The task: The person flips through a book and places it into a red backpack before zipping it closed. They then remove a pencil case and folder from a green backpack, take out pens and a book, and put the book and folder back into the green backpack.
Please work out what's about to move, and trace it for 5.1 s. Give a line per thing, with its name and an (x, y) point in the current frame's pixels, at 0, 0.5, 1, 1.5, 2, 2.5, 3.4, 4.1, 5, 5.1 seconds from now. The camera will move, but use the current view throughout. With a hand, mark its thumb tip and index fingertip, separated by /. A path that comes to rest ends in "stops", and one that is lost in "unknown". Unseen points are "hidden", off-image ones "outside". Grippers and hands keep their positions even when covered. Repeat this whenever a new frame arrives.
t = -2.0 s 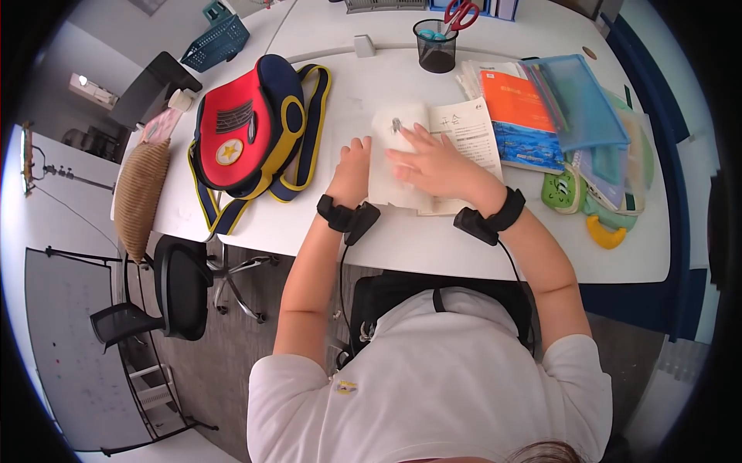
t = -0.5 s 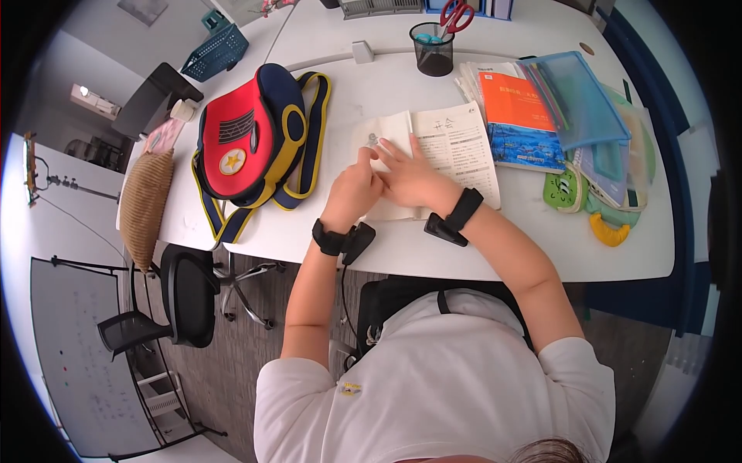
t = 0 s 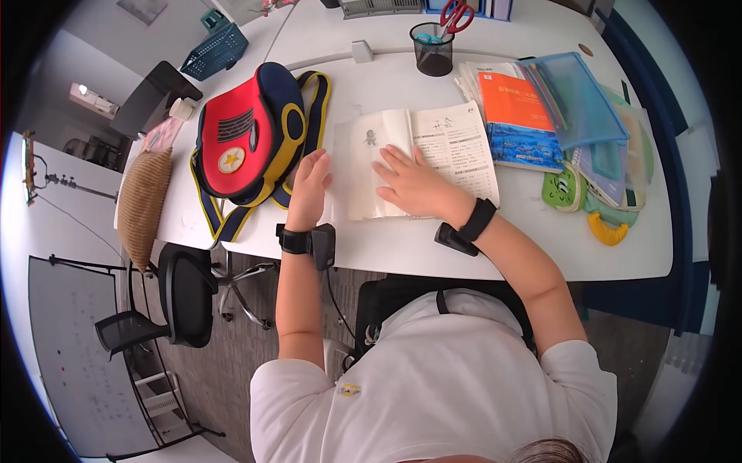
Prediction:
worn cream book with small illustration: (417, 162) (418, 159) (422, 159) (418, 164) (414, 162) (407, 157) (375, 146) (369, 164) stops
clear plastic book cover: (365, 166) (371, 158) (381, 151) (371, 160) (371, 160) (371, 160) (371, 160) (371, 160) (440, 126) (442, 125)
left hand: (322, 156)/(327, 151) (324, 146)/(373, 143) (361, 145)/(391, 136) (385, 169)/(393, 150) (425, 204)/(417, 162) (421, 200)/(409, 161) (367, 156)/(356, 134) (352, 184)/(342, 159) (400, 193)/(400, 157) (406, 192)/(405, 157)
right hand: (382, 191)/(379, 164) (399, 155)/(406, 140) (402, 148)/(387, 146) (478, 166)/(488, 161) (474, 176)/(474, 173) (475, 161)/(461, 175) (390, 182)/(403, 137) (404, 182)/(398, 147) (435, 174)/(443, 170) (436, 171)/(442, 165)

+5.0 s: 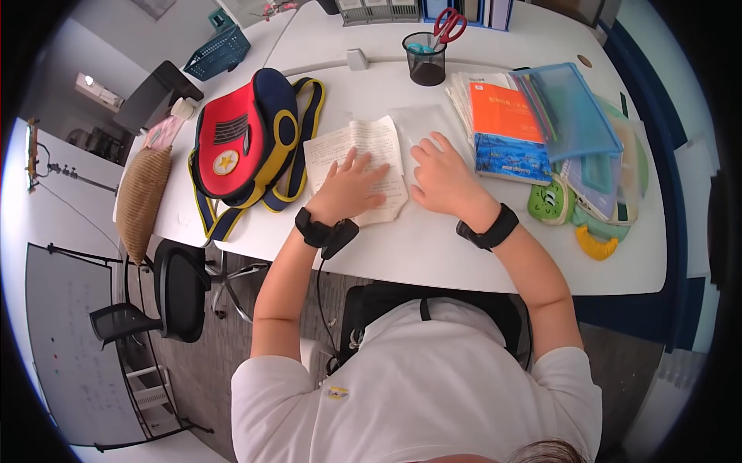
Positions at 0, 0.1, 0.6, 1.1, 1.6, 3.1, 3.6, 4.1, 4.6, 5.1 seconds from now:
worn cream book with small illustration: (357, 171) (359, 170) (369, 163) (373, 164) (375, 162) (381, 165) (384, 161) (389, 163) stops
clear plastic book cover: (423, 137) (425, 135) (435, 137) (438, 140) (434, 144) (438, 141) (431, 146) (430, 146) (429, 148) (424, 154)
left hand: (384, 201)/(385, 166) (389, 200)/(390, 165) (415, 196)/(413, 157) (417, 201)/(416, 160) (425, 190)/(413, 148) (407, 197)/(417, 166) (420, 200)/(428, 161) (403, 185)/(409, 156) (397, 177)/(396, 142) (308, 171)/(302, 161)
right hand: (417, 184)/(426, 180) (419, 181)/(425, 175) (423, 192)/(426, 187) (424, 198)/(425, 189) (446, 188)/(438, 189) (439, 191)/(431, 189) (429, 195)/(428, 194) (431, 194)/(424, 193) (431, 189)/(422, 183) (463, 192)/(464, 190)

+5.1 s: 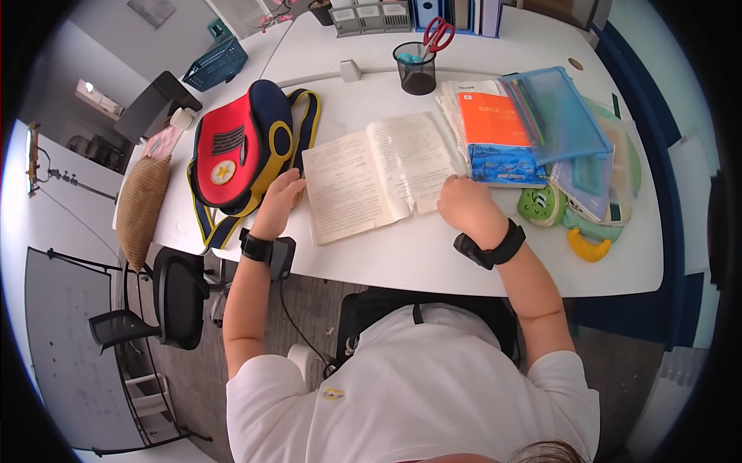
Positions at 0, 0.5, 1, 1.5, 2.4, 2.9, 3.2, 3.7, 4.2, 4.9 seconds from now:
worn cream book with small illustration: (378, 176) (373, 172) (374, 157) (422, 159) (415, 159) stops
clear plastic book cover: (618, 150) (618, 150) (618, 150) (618, 150) (626, 159) (616, 95) (467, 101) (401, 125) (404, 132) (395, 162)
left hand: (302, 181)/(296, 171) (303, 184)/(310, 177) (324, 138)/(320, 114) (410, 215)/(405, 165) unknown
right hand: (452, 198)/(453, 196) (436, 206)/(439, 180) (448, 194)/(442, 183) (533, 138)/(534, 127) (647, 168)/(651, 172) (675, 134)/(665, 139) (547, 110)/(543, 131) (434, 161)/(441, 119) (460, 160)/(459, 140) (494, 163)/(493, 139)

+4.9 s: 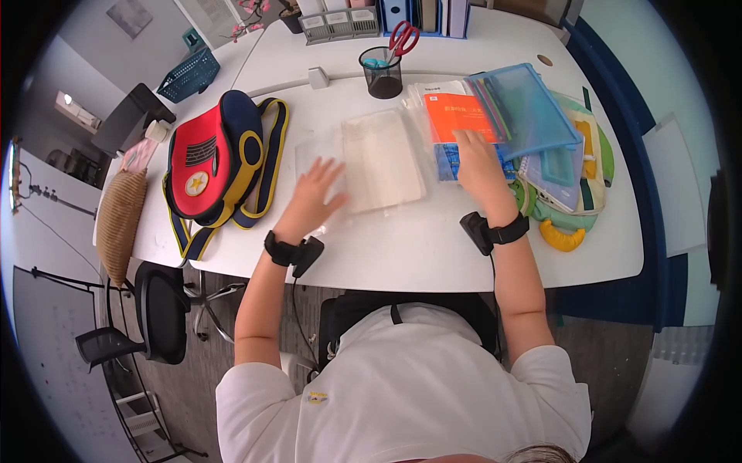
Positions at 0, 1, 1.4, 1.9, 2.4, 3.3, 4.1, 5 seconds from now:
orange and blue book: (466, 133) (470, 99) (468, 118) (495, 100) (546, 99) (532, 119) stops
worn coverless book with wrinkled text page: (425, 110) (425, 110) (425, 110) (425, 110) (462, 116) (467, 113) (483, 87) (404, 111)
left hand: (345, 199)/(340, 161) (380, 215)/(383, 182) (380, 229)/(382, 182) (437, 164)/(434, 142) (434, 133)/(429, 112) (429, 116)/(406, 117) (438, 77)/(430, 66) (352, 95)/(355, 91)
right hand: (460, 161)/(458, 138) (489, 134)/(486, 111) (488, 154)/(469, 125) (527, 130)/(528, 108) (572, 140)/(555, 115) (479, 169)/(469, 144) (480, 132)/(486, 128) (444, 125)/(431, 117)

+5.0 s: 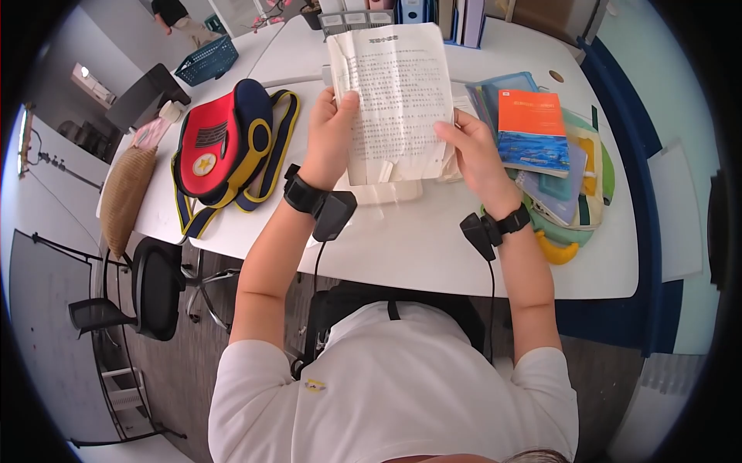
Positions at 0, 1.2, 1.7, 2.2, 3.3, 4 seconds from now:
clear plastic book cover: (365, 203) (365, 203) (365, 203) (323, 182) (310, 178) (305, 188)
worn coverless book with wrinkled text page: (392, 105) (377, 150) (377, 156) (377, 161) (358, 162) (360, 165)
left hand: (356, 92)/(360, 88) (352, 192)/(340, 163) (348, 188)/(340, 162) (334, 185)/(333, 167) (326, 181)/(325, 171) (279, 177)/(284, 170)
right hand: (440, 126)/(429, 118) (417, 157)/(415, 120) (420, 163)/(425, 142) (418, 162)/(432, 161) (349, 196)/(341, 175) (334, 201)/(326, 183)

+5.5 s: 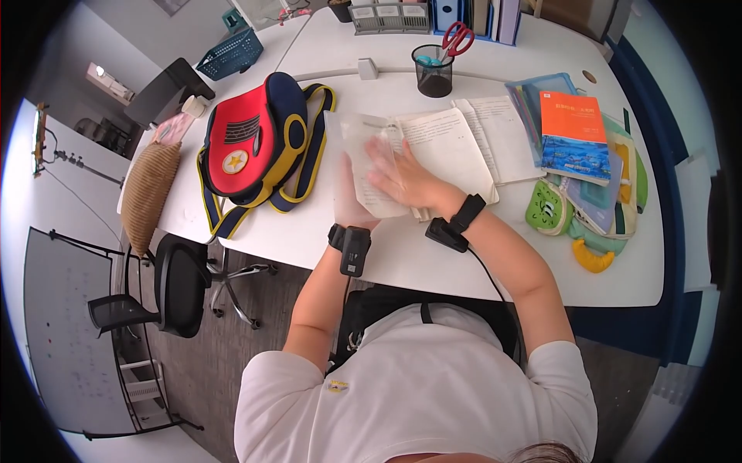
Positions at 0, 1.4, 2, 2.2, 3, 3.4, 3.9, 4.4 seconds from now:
worn coverless book with wrinkled text page: (420, 163) (418, 161) (414, 164) (411, 168) (419, 166) (407, 155) (381, 163) (383, 171)
right hand: (371, 179)/(368, 144) (373, 183)/(364, 150) (400, 176)/(391, 159) (459, 148)/(467, 140) (464, 157)/(481, 158) (421, 147)/(414, 121) (395, 173)/(420, 132) (422, 160)/(420, 144)

